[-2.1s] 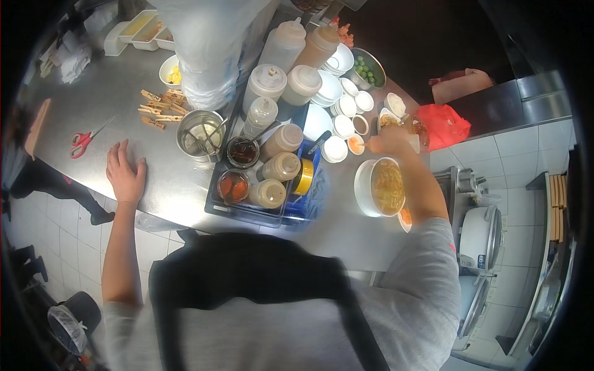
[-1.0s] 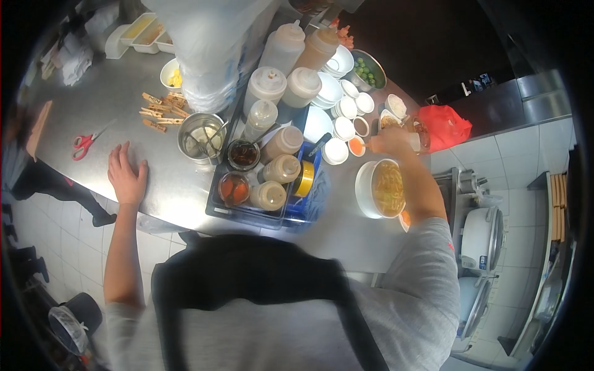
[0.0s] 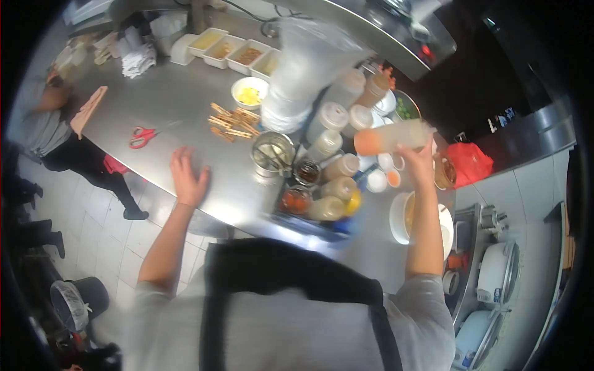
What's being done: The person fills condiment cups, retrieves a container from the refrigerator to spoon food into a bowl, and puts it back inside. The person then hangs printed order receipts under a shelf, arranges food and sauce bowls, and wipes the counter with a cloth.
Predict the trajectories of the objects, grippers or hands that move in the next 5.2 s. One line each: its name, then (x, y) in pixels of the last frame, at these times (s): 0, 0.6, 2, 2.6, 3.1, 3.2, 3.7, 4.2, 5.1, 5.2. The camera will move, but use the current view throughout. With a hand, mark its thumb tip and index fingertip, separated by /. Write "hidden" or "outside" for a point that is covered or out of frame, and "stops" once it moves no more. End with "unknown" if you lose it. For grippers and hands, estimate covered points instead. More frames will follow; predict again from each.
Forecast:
clear squeeze bottle of orange sauce: (392, 138) (350, 144) stops
small metal spoon: hidden (289, 63) hidden hidden (395, 161) (393, 163) hidden hidden hidden hidden
left hand: (204, 169)/(193, 149) (265, 79)/(271, 75) (281, 55)/(286, 53) (305, 191)/(314, 189) (401, 171)/(399, 168) (401, 171)/(398, 169) (403, 180)/(402, 181) (394, 191)/(395, 187) (413, 199)/(410, 197) (423, 220)/(423, 217)
right hand: (398, 145)/(415, 124) (387, 172)/(406, 150) (360, 300)/(371, 295) (392, 283)/(396, 281) (402, 273)/(404, 271) (402, 273)/(404, 271) (400, 272)/(402, 270) stops

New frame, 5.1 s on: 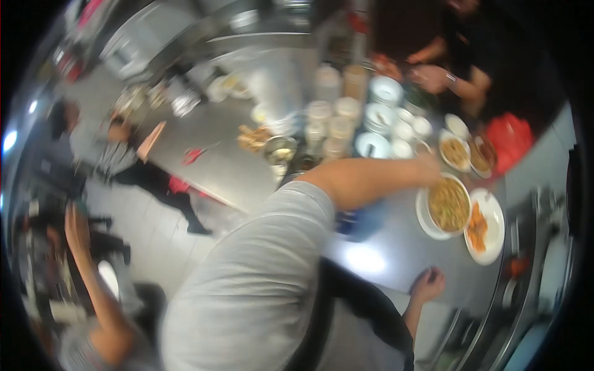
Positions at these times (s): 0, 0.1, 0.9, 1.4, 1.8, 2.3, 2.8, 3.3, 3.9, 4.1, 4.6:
red-handled scissors: (198, 153) (198, 153) (200, 152) (190, 164) (305, 200) (359, 146) stops
blue cloth: (369, 221) (369, 221) (369, 221) (369, 221) (369, 221) (369, 221) (369, 221) (261, 215) (254, 185) (181, 171) (185, 167)
left hand: (428, 178)/(426, 177) (427, 191)/(427, 189) (193, 159)/(193, 149) (184, 168)/(192, 165) (233, 209)/(248, 191) (216, 200)/(223, 185) (237, 189)/(238, 183) (234, 205)/(246, 195) (244, 196)/(255, 185) (181, 175)/(181, 166) (182, 165)/(183, 156)
right hand: (430, 271)/(435, 268) (430, 269)/(436, 268) (417, 250)/(425, 243) (200, 206)/(204, 182) (295, 212)/(305, 196) (362, 153)/(365, 140) (375, 238)/(376, 235) (234, 227)/(236, 212) (261, 243)/(262, 236) (375, 262)/(378, 258) (421, 157)/(430, 134)

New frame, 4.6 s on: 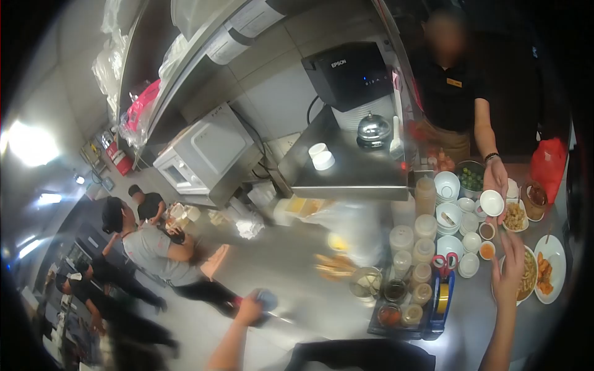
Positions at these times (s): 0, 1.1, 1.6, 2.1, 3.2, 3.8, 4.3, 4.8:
blue cloth: (265, 300) (284, 278) (277, 273) stops
small white sauce bowl: (492, 202) (348, 331) (331, 302) (335, 297) stops
left hand: (262, 298)/(262, 288) (291, 303)/(287, 288) (275, 315)/(275, 302) outside unknown
right hand: (499, 259)/(505, 236) (329, 343)/(331, 337) (310, 326)/(309, 320) unknown

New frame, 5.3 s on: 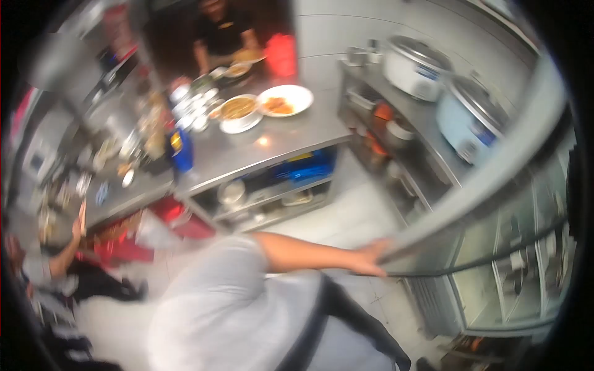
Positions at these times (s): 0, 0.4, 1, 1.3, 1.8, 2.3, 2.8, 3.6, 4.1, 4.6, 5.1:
glass refrigerator door: (492, 218) (454, 300) stops
round clear plastic tub of minced garlic: (395, 291) (258, 274) (112, 256) (108, 251) (88, 214) (89, 193) (97, 185) (100, 178) (100, 176) (95, 180) (95, 181)
round clear plastic lid: (391, 288) (268, 269) (134, 256) (104, 239) (109, 185) (108, 180) stops
white plastic fork: hidden hidden hidden hidden (89, 216) (90, 189) (100, 183) (105, 181) (113, 168) (121, 175) (120, 177)
left hand: (382, 276)/(391, 237) (233, 230)/(245, 218) (110, 236)/(121, 238) (96, 246)/(106, 242) (80, 221)/(83, 220) (85, 199)/(85, 194) (94, 189)/(94, 180) (95, 182)/(98, 175) (94, 179)/(97, 176) (87, 183)/(90, 182) (88, 184)/(91, 184)
right hand: (349, 321)/(351, 320) (280, 272)/(280, 272) (102, 241)/(101, 236) (86, 224)/(82, 221) (98, 185)/(95, 183) (93, 180)/(94, 181) (103, 180)/(104, 180) (106, 181)/(107, 180) (114, 169)/(116, 167) (124, 177)/(122, 174) (122, 180)/(120, 177)

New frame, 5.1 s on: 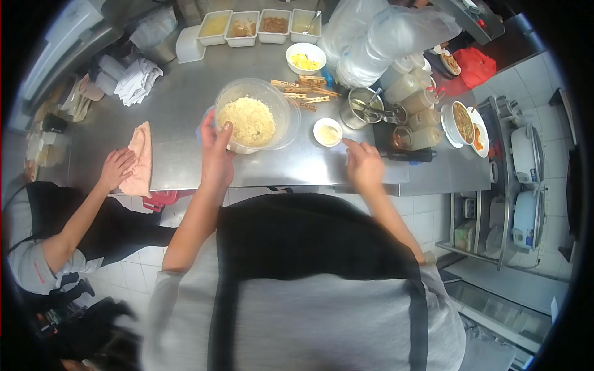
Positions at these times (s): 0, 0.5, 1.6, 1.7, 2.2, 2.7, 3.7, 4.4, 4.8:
small white sauce bowl: (328, 132) (328, 132) (328, 132) (328, 132) (327, 138) (327, 146) hidden hidden hidden
round clear plastic tub of minced garlic: (251, 117) (286, 135) (254, 128) (250, 130) (248, 154) (208, 160) (270, 167) (237, 204) (235, 197)
white plastic fork: (338, 137) (307, 142) (337, 137) (338, 136) (254, 151) (217, 157) (276, 160) (246, 203) (244, 196)
left hand: (228, 123)/(216, 112) (275, 146)/(259, 112) (236, 142)/(223, 125) (232, 143)/(219, 126) (224, 164)/(219, 150) (187, 182)/(182, 172) (270, 196)/(246, 197) (226, 237)/(216, 221) (209, 219)/(207, 202)
right hand: (351, 153)/(345, 141) (320, 146)/(315, 142) (349, 149)/(345, 139) (351, 146)/(347, 137) (281, 148)/(266, 130) (329, 165)/(329, 137) (436, 65)/(437, 64) (509, 146)/(501, 144) (302, 124)/(295, 120)

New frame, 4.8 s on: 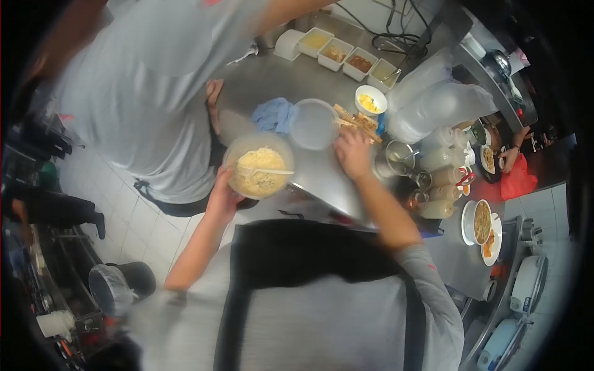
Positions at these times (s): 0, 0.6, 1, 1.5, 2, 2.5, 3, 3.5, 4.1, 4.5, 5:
round clear plastic tub of minced garlic: (259, 167) (261, 167) (286, 171) (280, 159) (335, 164) (337, 165) (328, 171) (375, 307) outside outside outside
round clear plastic lid: (313, 124) (309, 128) (313, 127) (319, 124) (341, 163) (340, 163) (331, 170) (379, 310) outside outside outside
white plastic fork: (266, 171) (269, 171) (299, 169) (293, 157) hidden hidden hidden hidden hidden hidden hidden
left hand: (230, 168)/(235, 160) (236, 170)/(237, 160) (261, 164)/(261, 156) (253, 157)/(256, 151) (304, 158)/(311, 158) (333, 191)/(345, 142) (302, 160)/(303, 149) (375, 288)/(383, 274) (364, 327)/(367, 322) (412, 345)/(426, 340) outside
right hand: (341, 146)/(337, 139) (333, 128)/(335, 132) (351, 143)/(350, 146) (336, 123)/(338, 123) (321, 197)/(328, 188) (359, 152)/(360, 142) (354, 181)/(350, 174) (375, 329)/(388, 313) outside outside outside

